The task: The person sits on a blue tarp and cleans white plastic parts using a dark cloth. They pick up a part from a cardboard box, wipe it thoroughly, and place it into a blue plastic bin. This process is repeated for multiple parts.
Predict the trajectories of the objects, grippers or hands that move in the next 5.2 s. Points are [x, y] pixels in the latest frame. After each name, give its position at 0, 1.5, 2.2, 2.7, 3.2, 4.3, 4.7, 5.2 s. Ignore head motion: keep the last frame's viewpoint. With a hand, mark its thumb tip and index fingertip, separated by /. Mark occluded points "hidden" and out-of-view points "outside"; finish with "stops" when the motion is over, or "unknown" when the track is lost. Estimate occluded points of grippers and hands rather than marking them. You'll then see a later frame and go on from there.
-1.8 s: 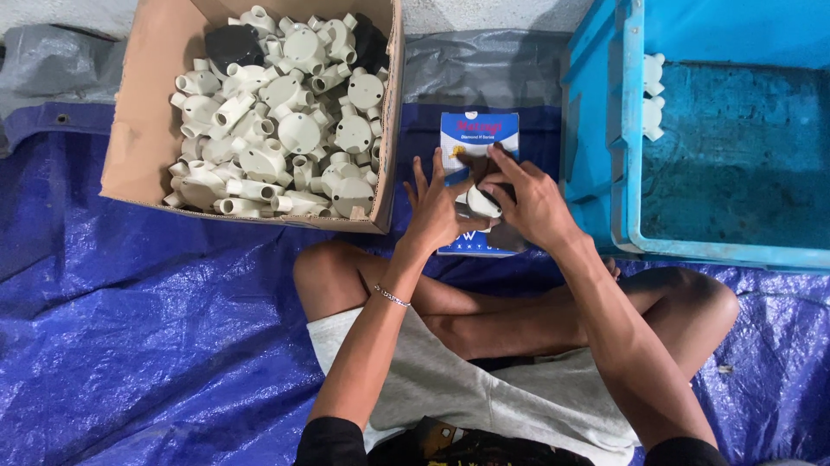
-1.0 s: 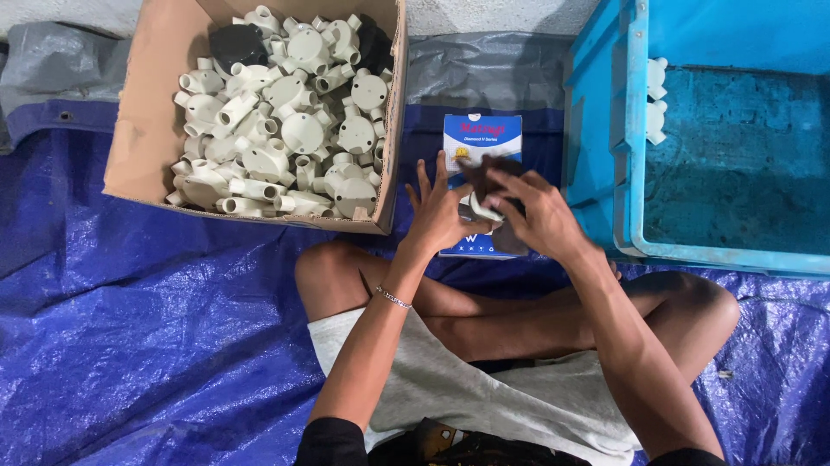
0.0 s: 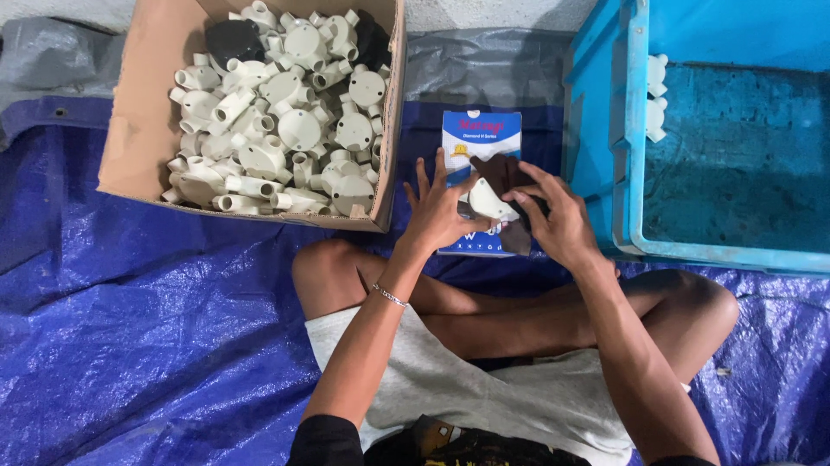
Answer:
dark cloth: [510, 181] [496, 176] [498, 182] [535, 223] [509, 229] [512, 215] [507, 213] [532, 196]
left hand: [492, 230]/[477, 177] [492, 227]/[472, 188] [490, 227]/[463, 194] [481, 225]/[476, 182] [483, 226]/[478, 180] [481, 225]/[479, 181] [475, 223]/[462, 169] [483, 226]/[464, 182]
right hand: [516, 195]/[516, 164] [492, 204]/[484, 193] [497, 240]/[482, 210] [541, 184]/[541, 170] [500, 222]/[486, 201] [496, 228]/[491, 215] [496, 223]/[486, 210] [529, 180]/[536, 167]

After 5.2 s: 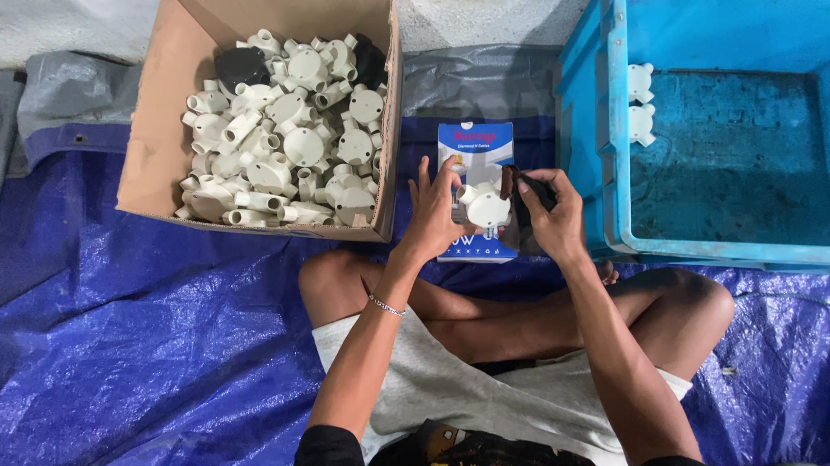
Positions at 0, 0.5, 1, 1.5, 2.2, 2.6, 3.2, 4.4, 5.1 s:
white plastic junction box: [486, 208] [483, 201] [473, 205] [472, 201] [469, 200] [479, 188] [478, 196] [475, 200] [486, 200]
dark cloth: [525, 202] [533, 198] [493, 194] [495, 202] [486, 194] [503, 225] [519, 201] [501, 174] [521, 218]
left hand: [480, 232]/[460, 190] [482, 213]/[471, 191] [479, 216]/[471, 195] [477, 213]/[473, 189] [473, 210]/[469, 189] [480, 207]/[466, 187] [489, 215]/[477, 190] [484, 215]/[476, 195] [494, 220]/[482, 191]
right hand: [522, 187]/[527, 174] [531, 185]/[535, 169] [491, 216]/[476, 199] [496, 228]/[479, 216] [482, 207]/[474, 188] [502, 224]/[499, 211] [508, 205]/[503, 176] [490, 176]/[485, 168] [494, 218]/[504, 181]

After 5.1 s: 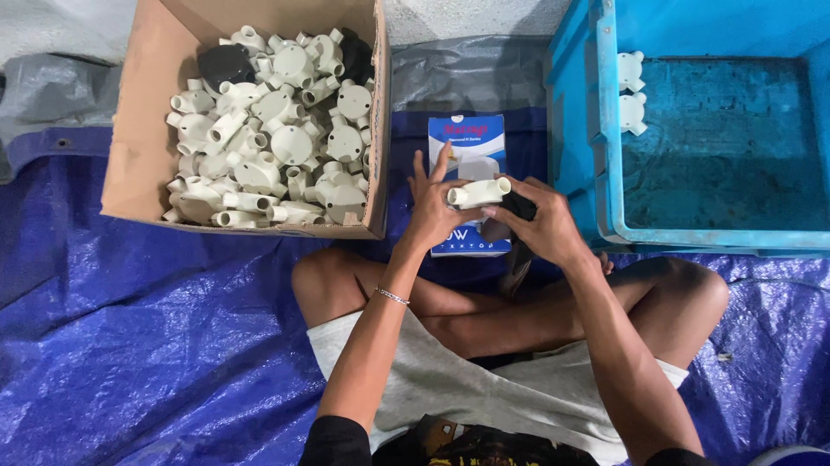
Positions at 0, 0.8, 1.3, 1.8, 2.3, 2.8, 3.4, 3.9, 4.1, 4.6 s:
white plastic junction box: [479, 193] [461, 190] [457, 190] [473, 181] [454, 187] [463, 190] stops
dark cloth: [514, 211] [507, 182] [490, 178] [495, 212] [486, 160] [493, 187] [490, 197] [491, 191] [488, 193] [478, 208]
left hand: [487, 214]/[475, 184] [477, 206]/[465, 183] [471, 210]/[462, 186] [471, 205]/[459, 184] [469, 209]/[459, 182] [469, 213]/[462, 187] [474, 213]/[460, 190] [474, 211]/[460, 192] [475, 212]/[461, 192] [458, 207]/[461, 193]
right hand: [487, 211]/[496, 173] [507, 161]/[516, 134] [477, 205]/[465, 192] [493, 227]/[482, 210] [459, 194]/[456, 178] [474, 224]/[474, 217] [470, 209]/[463, 202] [479, 202]/[470, 189] [473, 210]/[465, 196] [477, 194]/[478, 177]

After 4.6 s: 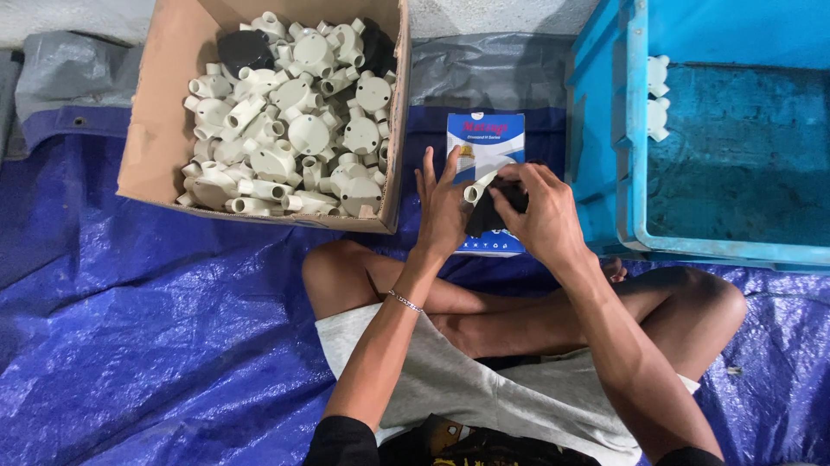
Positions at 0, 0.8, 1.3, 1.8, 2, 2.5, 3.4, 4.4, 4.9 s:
dark cloth: [495, 207] [526, 189] [511, 182] [517, 183] [519, 186] [518, 177] [507, 177] [519, 170] [503, 177]
left hand: [472, 205]/[476, 191] [489, 213]/[477, 190] [497, 210]/[481, 190] [498, 214]/[481, 192] [497, 212]/[481, 193] [497, 209]/[484, 187] [486, 204]/[482, 176] [488, 203]/[472, 180] [486, 209]/[488, 177]
right hand: [495, 193]/[497, 176] [536, 168]/[542, 158] [500, 186]/[500, 160] [500, 183]/[521, 168] [508, 193]/[510, 170] [523, 159]/[528, 171] [504, 168]/[518, 159] [526, 151]/[529, 173] [494, 167]/[511, 158]

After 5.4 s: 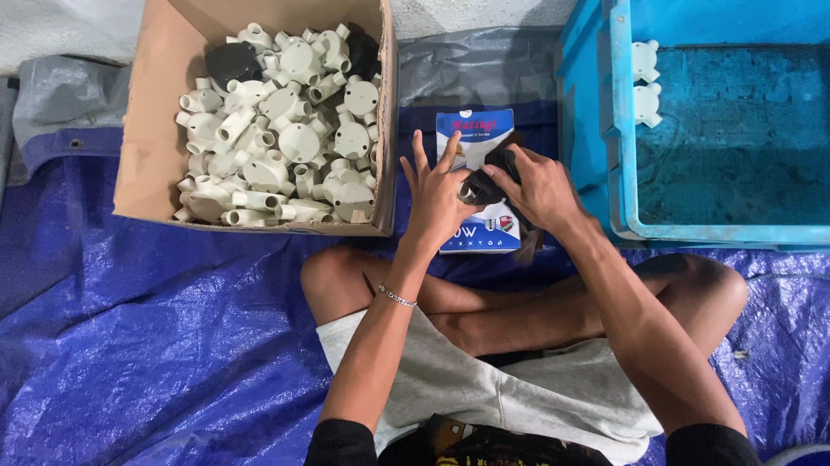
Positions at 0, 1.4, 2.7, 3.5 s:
white plastic junction box: [467, 189] [484, 193] [485, 191] [477, 207]
dark cloth: [494, 177] [517, 185] [506, 168] [532, 130]
left hand: [485, 207]/[477, 179] [490, 204]/[483, 181] [494, 205]/[486, 178] [487, 211]/[463, 200]
right hand: [485, 168]/[505, 164] [515, 150]/[527, 155] [487, 175]/[494, 161] [530, 96]/[533, 111]

